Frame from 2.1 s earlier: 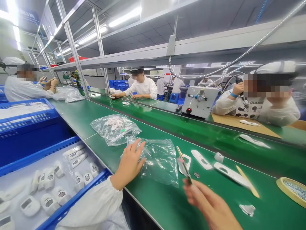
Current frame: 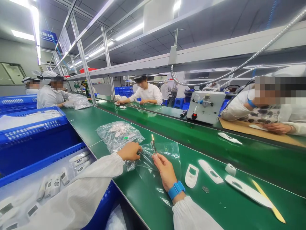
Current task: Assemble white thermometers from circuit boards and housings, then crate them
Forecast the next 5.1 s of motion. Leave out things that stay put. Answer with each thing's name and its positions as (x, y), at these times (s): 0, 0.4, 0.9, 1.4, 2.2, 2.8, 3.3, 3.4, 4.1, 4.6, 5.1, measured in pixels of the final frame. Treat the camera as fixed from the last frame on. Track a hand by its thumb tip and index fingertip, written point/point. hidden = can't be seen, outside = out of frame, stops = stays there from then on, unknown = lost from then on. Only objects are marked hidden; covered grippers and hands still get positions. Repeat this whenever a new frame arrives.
green circuit board: (154, 146) (155, 145) (159, 143) (192, 163) outside outside outside outside outside (216, 228) (215, 227)
small transparent plastic frame: hidden (134, 146) (139, 141) (168, 173) (167, 181) stops
left hand: (142, 153)/(143, 149) (136, 145)/(137, 145) (140, 139)/(141, 139) (170, 172)/(168, 173) outside/(215, 215) outside/(214, 211) outside/(210, 209) (210, 229)/(209, 209) (210, 228)/(207, 207) (210, 225)/(206, 204) (210, 226)/(211, 209)
right hand: (155, 154)/(153, 153) (156, 154)/(154, 153) (159, 150)/(155, 151) (197, 179)/(190, 173) outside outside outside outside outside outside outside/(209, 228)

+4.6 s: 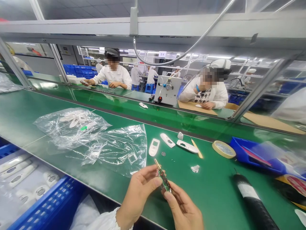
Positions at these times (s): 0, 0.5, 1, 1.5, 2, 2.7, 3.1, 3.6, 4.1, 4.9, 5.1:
green circuit board: (164, 178) (163, 178) (162, 182) (163, 181) (167, 176) (179, 178) (218, 179) (222, 179) (225, 184) stops
small white-backed LCD module: hidden hidden (158, 179) (157, 177) (160, 178) (164, 184) (161, 181) (163, 181) (164, 183) (162, 168) (164, 172)
left hand: (161, 178)/(160, 165) (161, 179)/(163, 167) (161, 187)/(162, 176) (163, 184)/(161, 173) (160, 179)/(160, 170) (164, 184)/(162, 173) (159, 178)/(158, 169) (159, 177)/(160, 171) (163, 181)/(162, 173) (156, 162)/(158, 162) (158, 166)/(161, 167)
right hand: (167, 190)/(166, 181) (165, 189)/(162, 180) (163, 194)/(162, 186) (166, 193)/(162, 180) (170, 190)/(162, 183) (189, 191)/(182, 186) (223, 186)/(213, 185) (226, 191)/(225, 183) (175, 194)/(170, 191) (175, 205)/(171, 213) (181, 198)/(180, 204)

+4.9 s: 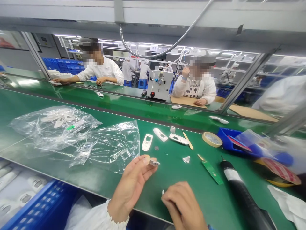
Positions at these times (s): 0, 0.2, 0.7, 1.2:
small white-backed LCD module: (154, 162) (156, 166) (158, 170) (160, 174)
left hand: (148, 157)/(151, 157) (151, 161)/(153, 161) (152, 163)/(154, 163) (155, 167)/(158, 168)
right hand: (167, 195)/(163, 204) (173, 189)/(172, 194) (175, 176)/(176, 181) (174, 177)/(167, 176)

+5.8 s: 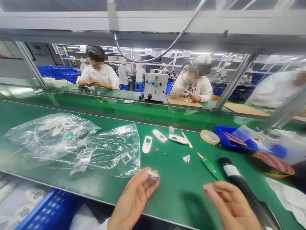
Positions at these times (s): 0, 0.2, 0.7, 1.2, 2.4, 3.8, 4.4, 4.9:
small white-backed LCD module: (153, 175) (150, 173) (151, 173) (152, 177) (157, 175) (159, 181) (157, 177) (156, 176)
left hand: (147, 172)/(149, 169) (144, 169)/(146, 167) (146, 171)/(148, 166) (151, 175)/(151, 168) (151, 168)/(158, 172) (159, 175)/(160, 168) (157, 172)/(159, 166) (155, 171)/(158, 165)
right hand: (213, 192)/(216, 186) (182, 180)/(188, 178) (173, 178)/(170, 177) (162, 180)/(159, 186) (164, 176)/(160, 171) (165, 182)/(167, 192) (163, 180)/(160, 181) (163, 178)/(160, 180)

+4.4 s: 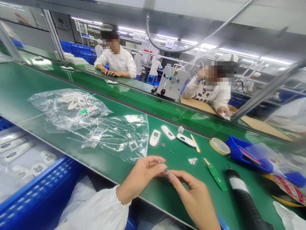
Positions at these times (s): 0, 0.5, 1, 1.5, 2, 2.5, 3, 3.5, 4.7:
small white-backed LCD module: (164, 169) (163, 168) (164, 169) (164, 170) (164, 170) (165, 176) (166, 180) (166, 178) (166, 176)
left hand: (166, 165)/(167, 160) (164, 163)/(166, 159) (159, 162)/(163, 161) (163, 165)/(163, 162) (163, 165)/(164, 163) (164, 170)/(170, 166) (167, 175)/(171, 168) (168, 176)/(173, 169) (168, 170)/(174, 169)
right hand: (170, 174)/(166, 174) (171, 173)/(166, 173) (173, 177)/(168, 170) (170, 176)/(166, 171) (169, 177)/(165, 171) (169, 186)/(167, 171) (169, 186)/(165, 175) (168, 185)/(163, 173) (167, 181)/(168, 171)

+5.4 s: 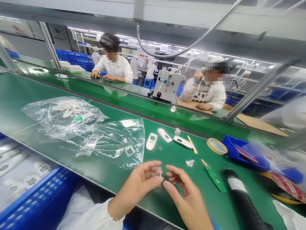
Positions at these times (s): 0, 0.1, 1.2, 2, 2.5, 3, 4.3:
small white-backed LCD module: (161, 176) (161, 173) (161, 182) (154, 168) (157, 169) (159, 177) (162, 174)
left hand: (162, 179)/(163, 163) (164, 181)/(164, 166) (162, 176)/(168, 170) (158, 171)/(161, 160) (156, 175)/(163, 164) (161, 179)/(167, 172) (161, 169)/(163, 161)
right hand: (168, 179)/(167, 167) (167, 177)/(163, 167) (168, 180)/(163, 176) (171, 177)/(168, 169) (173, 180)/(169, 173) (173, 183)/(169, 175) (167, 180)/(165, 184)

